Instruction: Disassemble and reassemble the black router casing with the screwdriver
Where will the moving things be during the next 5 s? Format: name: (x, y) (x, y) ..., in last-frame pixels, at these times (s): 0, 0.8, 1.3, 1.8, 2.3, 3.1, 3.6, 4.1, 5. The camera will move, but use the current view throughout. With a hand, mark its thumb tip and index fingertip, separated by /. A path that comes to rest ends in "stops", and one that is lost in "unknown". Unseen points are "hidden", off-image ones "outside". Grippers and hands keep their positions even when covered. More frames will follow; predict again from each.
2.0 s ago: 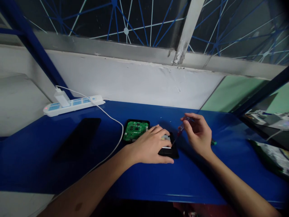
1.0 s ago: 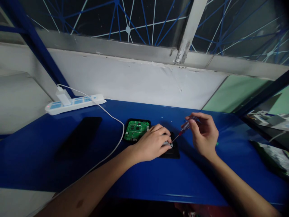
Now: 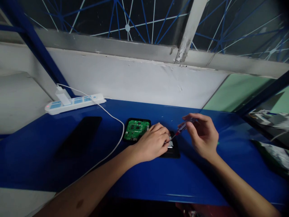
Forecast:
left hand: (168, 143)/(169, 145) (169, 147)/(170, 136) (173, 162)/(169, 133) (172, 162)/(168, 132) (172, 162)/(168, 133) (172, 162)/(168, 133) (172, 162)/(168, 133) (173, 162)/(168, 133) (172, 162)/(168, 130)
right hand: (187, 125)/(190, 116) (186, 124)/(187, 116) (185, 127)/(186, 118) (191, 125)/(187, 117) (189, 125)/(187, 118) (188, 126)/(188, 111) (191, 126)/(185, 113) (183, 127)/(185, 115) (193, 126)/(185, 114)

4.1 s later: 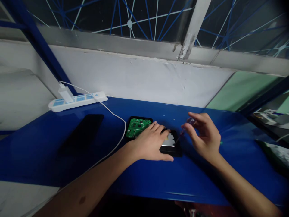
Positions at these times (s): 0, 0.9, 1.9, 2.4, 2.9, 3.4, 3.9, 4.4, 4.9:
right hand: (185, 126)/(188, 114) (196, 125)/(188, 113) (185, 126)/(187, 116) (190, 125)/(188, 112) (191, 125)/(188, 112) (195, 126)/(188, 112) (189, 127)/(185, 116) (186, 128)/(186, 117) (183, 131)/(183, 117)

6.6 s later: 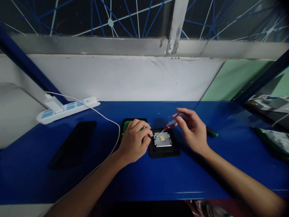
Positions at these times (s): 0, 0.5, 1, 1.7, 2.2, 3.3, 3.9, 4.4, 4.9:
screwdriver with clear purple and red handle: (169, 125) (168, 127) (166, 128) (158, 133) (166, 127) (168, 124) (168, 125) stops
left hand: (146, 133)/(152, 137) (146, 134)/(152, 141) (147, 133)/(153, 136) (147, 139)/(153, 138) (146, 138)/(152, 142) (155, 137)/(153, 138) (153, 137)/(155, 138) (154, 136)/(157, 138) (153, 139)/(158, 133)
right hand: (178, 118)/(177, 110) (177, 120)/(176, 111) (174, 124)/(172, 112) (166, 132)/(160, 118) (175, 122)/(174, 109) (180, 116)/(180, 108) (179, 119)/(179, 110) (179, 121)/(178, 110) (179, 124)/(180, 109)

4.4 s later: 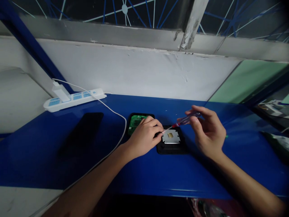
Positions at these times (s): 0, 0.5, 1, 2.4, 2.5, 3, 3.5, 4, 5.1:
screwdriver with clear purple and red handle: (180, 122) (181, 124) (178, 125) (167, 123) (167, 123) (168, 123) stops
left hand: (162, 132)/(165, 135) (161, 135)/(166, 130) (157, 131)/(162, 136) (155, 131)/(161, 136) (155, 131)/(161, 135) (169, 157)/(166, 127) (168, 159)/(165, 127) (168, 161)/(166, 130) (169, 164)/(167, 132)
right hand: (192, 119)/(193, 108) (192, 122)/(196, 106) (186, 121)/(187, 108) (170, 118)/(168, 105) (171, 118)/(169, 105) (173, 121)/(174, 103) (174, 120)/(174, 103) (177, 121)/(173, 105) (177, 122)/(172, 106)

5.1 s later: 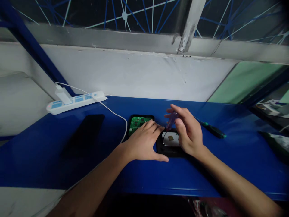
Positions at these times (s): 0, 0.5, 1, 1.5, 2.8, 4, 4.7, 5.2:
screwdriver with clear purple and red handle: (170, 124) (170, 125) (170, 125) (169, 124) (169, 126) (169, 125) (169, 126) (193, 121)
right hand: (176, 122)/(171, 107) (170, 124)/(170, 111) (169, 123)/(169, 110) (174, 122)/(171, 107) (169, 125)/(168, 112) (173, 122)/(169, 108) (170, 122)/(169, 112) (189, 112)/(189, 110)

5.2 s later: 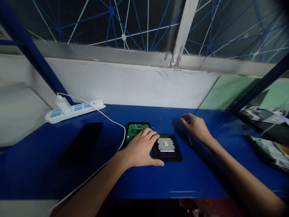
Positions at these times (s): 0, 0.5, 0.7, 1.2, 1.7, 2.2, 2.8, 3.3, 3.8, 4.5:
black router cover with metal plate: (167, 148) (167, 148) (167, 148) (183, 151) (197, 152) (200, 151) stops
black router casing with green circuit board: (137, 134) (137, 134) (137, 134) (137, 134) (137, 134) (137, 134) (139, 139) (170, 146) (172, 143) (167, 143)
left hand: (166, 167)/(162, 136) (164, 166)/(160, 136) (164, 166)/(162, 137) (179, 171)/(175, 142) (196, 172)/(189, 143) (166, 150)/(159, 123) (138, 157)/(142, 127) (172, 166)/(168, 129) (171, 161)/(167, 127) (165, 161)/(161, 127)
right hand: (182, 119)/(182, 117) (182, 120)/(184, 119) (188, 118)/(189, 116) (194, 114)/(193, 113) (194, 114)/(193, 112) (195, 113)/(194, 112) (191, 115)/(190, 114) (190, 116)/(188, 114) (186, 117)/(185, 115) (180, 154)/(175, 132)

